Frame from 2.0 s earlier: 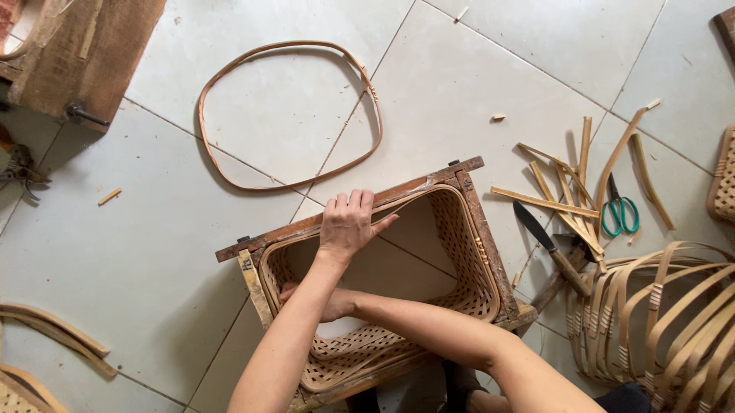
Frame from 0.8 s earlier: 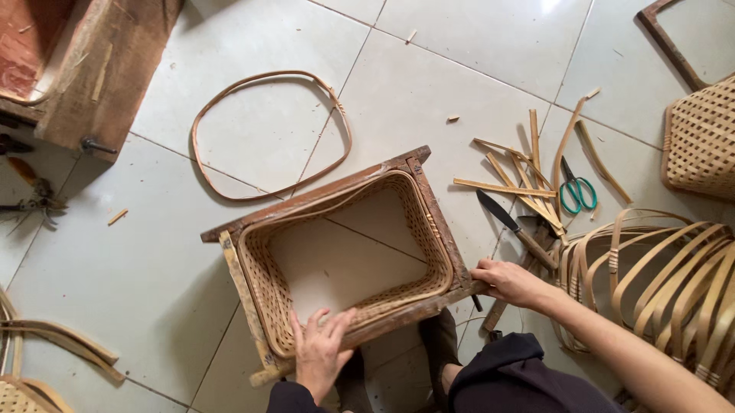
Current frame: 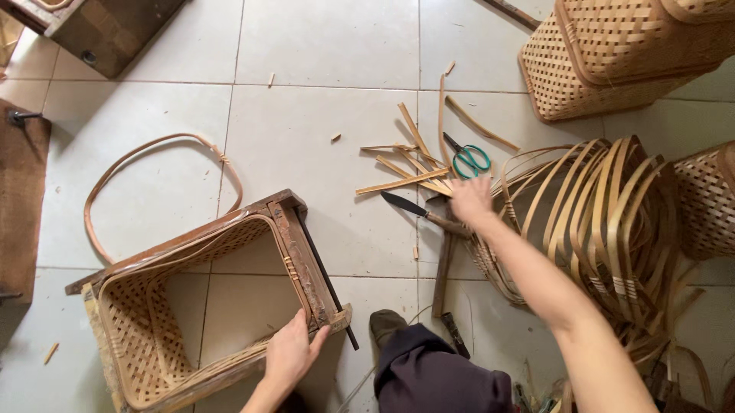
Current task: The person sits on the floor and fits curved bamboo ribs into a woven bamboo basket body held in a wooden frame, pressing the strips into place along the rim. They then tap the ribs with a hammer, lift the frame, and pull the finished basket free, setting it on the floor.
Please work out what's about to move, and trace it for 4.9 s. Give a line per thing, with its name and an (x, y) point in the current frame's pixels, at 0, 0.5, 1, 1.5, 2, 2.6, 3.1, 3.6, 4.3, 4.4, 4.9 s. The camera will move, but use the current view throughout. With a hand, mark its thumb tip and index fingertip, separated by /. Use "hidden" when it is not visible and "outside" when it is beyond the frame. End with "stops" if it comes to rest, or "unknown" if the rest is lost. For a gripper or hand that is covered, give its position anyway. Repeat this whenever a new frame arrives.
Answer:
woven basket in wooden frame: (207, 307) (264, 335) (270, 323) (263, 333) (266, 323) (234, 345) stops
curved bamboo rib: hidden (436, 190) (486, 207) (318, 304) (196, 375) (177, 338) (187, 330) (201, 328) (173, 297) (146, 335) (195, 347)
left hand: (325, 329)/(303, 310) (363, 384)/(349, 374) (380, 321)/(355, 302) (174, 336)/(187, 328) (158, 340)/(184, 328) (294, 297)/(292, 288) (306, 296)/(299, 284) (308, 291)/(301, 280) (297, 313)/(274, 295) (308, 303)/(299, 293) (307, 291)/(304, 281)
right hand: (448, 196)/(447, 185) (464, 210)/(468, 194) (488, 106)/(490, 103) (128, 311)/(148, 308) (118, 329)/(147, 324) (121, 304)/(142, 291) (140, 296)/(160, 284) (209, 291)/(196, 281) (72, 293)/(106, 275) (89, 306)/(114, 291) (139, 307)/(155, 297)

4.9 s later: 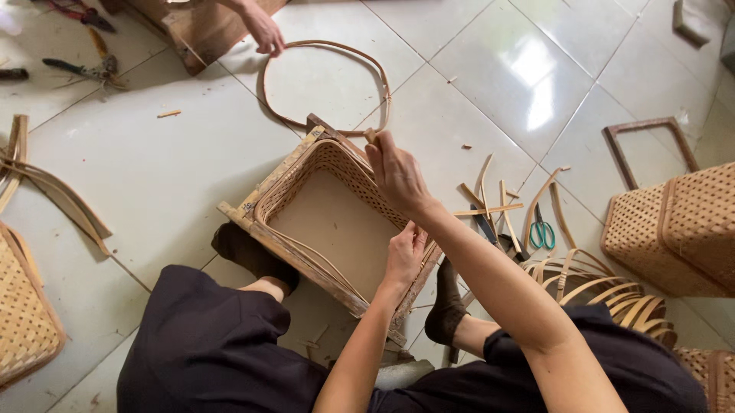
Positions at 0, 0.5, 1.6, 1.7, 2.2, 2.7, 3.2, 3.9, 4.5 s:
curved bamboo rib: (399, 193) (390, 179) (370, 191) (364, 183) (371, 198) (369, 189) stops
curved bamboo rib: (533, 206) (533, 206) (533, 206) (533, 206) (533, 206) (534, 203) (491, 215) (363, 217) (364, 225)
left hand: (424, 230)/(423, 223) (423, 219)/(421, 214) (400, 212)/(396, 208) (400, 203)/(398, 205) (405, 284)/(399, 278) (377, 305)/(375, 293) (421, 243)/(409, 217) (402, 252)/(401, 243) (389, 242)/(387, 240)
right hand: (371, 145)/(375, 149) (358, 140)/(367, 136) (339, 175)/(331, 158) (373, 181)/(365, 155) (536, 224)/(535, 222) (527, 232)/(533, 235) (522, 111)/(502, 125) (331, 166)/(335, 165) (309, 189)/(300, 166)

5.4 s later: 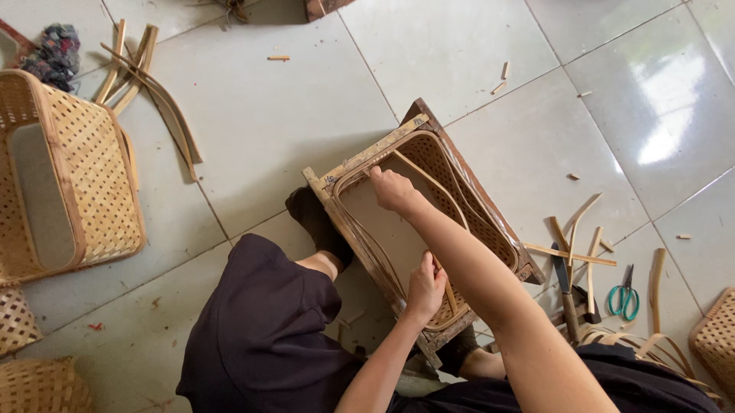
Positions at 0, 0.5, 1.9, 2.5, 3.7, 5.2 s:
woven basket in wooden frame: (423, 227) (419, 228) (399, 203) (406, 210) (419, 210) (438, 210)
curved bamboo rib: (423, 241) (432, 207) stops
hammer with wooden handle: (542, 343) (542, 343) (542, 343) (540, 341) (524, 331) (486, 145)
knife with wooden handle: (565, 291) (565, 291) (562, 297) (549, 258) stops
left hand: (445, 266)/(441, 257) (434, 206)/(408, 183) (387, 282)/(398, 250) (402, 293)/(410, 258) (414, 290)/(420, 257) (430, 288)/(430, 256)
right hand: (377, 187)/(376, 175) (411, 347)/(419, 313) (536, 293)/(546, 283) (541, 323)/(565, 324) (505, 331)/(517, 316) (468, 168)/(473, 148)

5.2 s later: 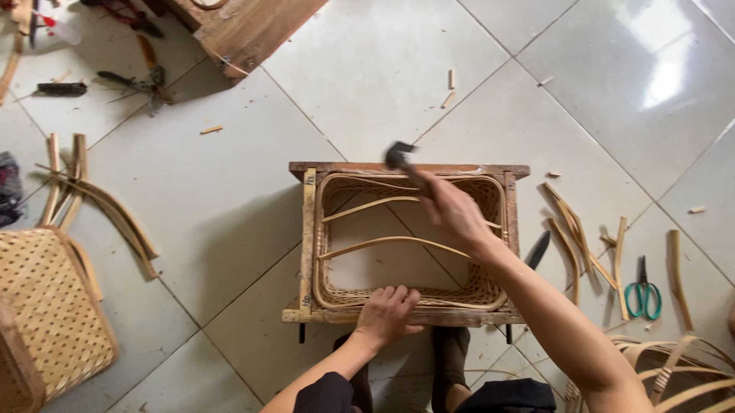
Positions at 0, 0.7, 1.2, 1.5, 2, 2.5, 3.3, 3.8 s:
woven basket in wooden frame: (409, 243) (414, 239) (388, 254) (382, 256) (383, 257) (388, 253) stops
hammer with wooden handle: (423, 186) (416, 225) (567, 347) (553, 361) (559, 355) stops
knife with wooden handle: (533, 259) (533, 259) (533, 259) (533, 259) (533, 259) (550, 282) (539, 344) (538, 353)
left hand: (419, 331)/(411, 297) (421, 326)/(413, 294) (406, 342)/(407, 302) (417, 334)/(408, 312) (419, 328)/(415, 314) (420, 335)/(433, 317) (423, 339)/(442, 326) (426, 337)/(429, 305)
right hand: (424, 198)/(426, 174) (421, 239)/(419, 211) (552, 344)/(576, 339) (550, 331)/(569, 321) (539, 276)/(540, 268) (542, 265)/(548, 259) (474, 330)/(464, 316) (467, 342)/(462, 314)

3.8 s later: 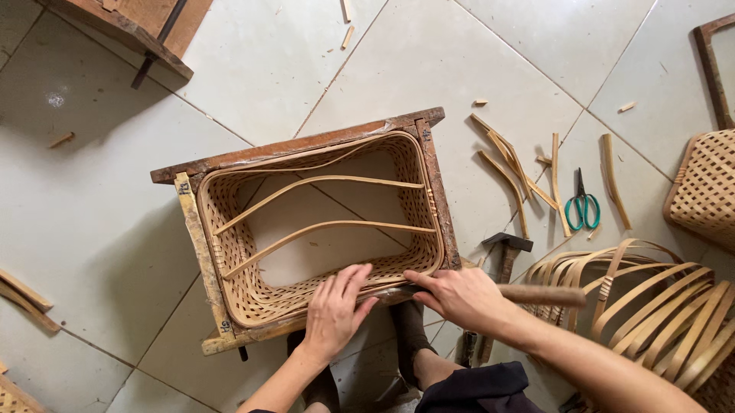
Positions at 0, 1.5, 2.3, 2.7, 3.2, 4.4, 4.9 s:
curved bamboo rib: (314, 179) (314, 179) (314, 179) (314, 179) (314, 179) (315, 176) (325, 197)
short bamboo rib: (511, 188) (503, 177) (407, 223) (399, 225) stops
knife with wooden handle: (482, 293) (477, 315) stops
left hand: (374, 304)/(370, 272) (368, 313)/(362, 282) (373, 310)/(365, 286) (375, 308)/(365, 288) (374, 311)/(364, 289) (306, 184)/(308, 175) (324, 188)/(324, 178)
right hand: (415, 298)/(408, 270) (487, 184)/(492, 172) (398, 134)/(388, 142) (381, 148)/(379, 154) (380, 148)/(378, 156) (374, 141)/(377, 152) (370, 142)/(374, 155)

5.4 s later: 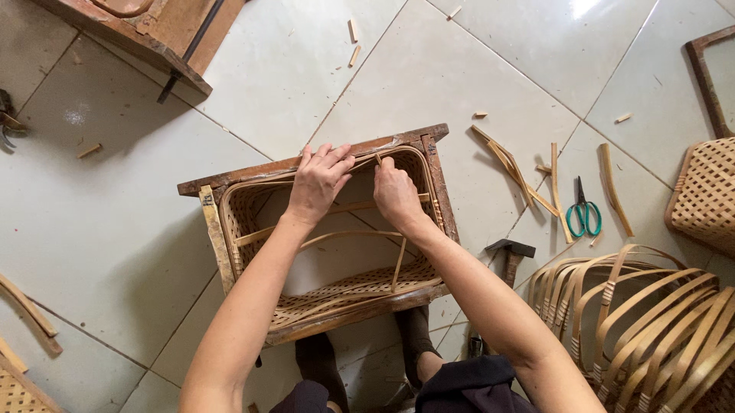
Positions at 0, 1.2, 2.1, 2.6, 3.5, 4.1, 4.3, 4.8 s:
woven basket in wooden frame: (327, 235) (320, 242) (338, 237) (342, 236) (337, 234) (340, 234) (339, 233) (333, 241)
short bamboo rib: (405, 232) (417, 230) (370, 218) stops
straight bamboo strip: hidden hidden (496, 144) (370, 234) (378, 234) (373, 225) stops
left hand: (347, 178)/(351, 159) (342, 192)/(341, 176) (356, 329)/(349, 299) (359, 325)/(350, 306) (330, 170)/(328, 162) (295, 183)/(292, 172) (295, 182)/(292, 173) (296, 204)/(291, 191)
right hand: (374, 161)/(383, 168) (372, 172)/(379, 167) (483, 87)/(479, 87) (369, 166)/(366, 169) (356, 179)/(359, 175) (312, 180)/(304, 141) (304, 178)/(295, 140) (389, 132)/(390, 112)

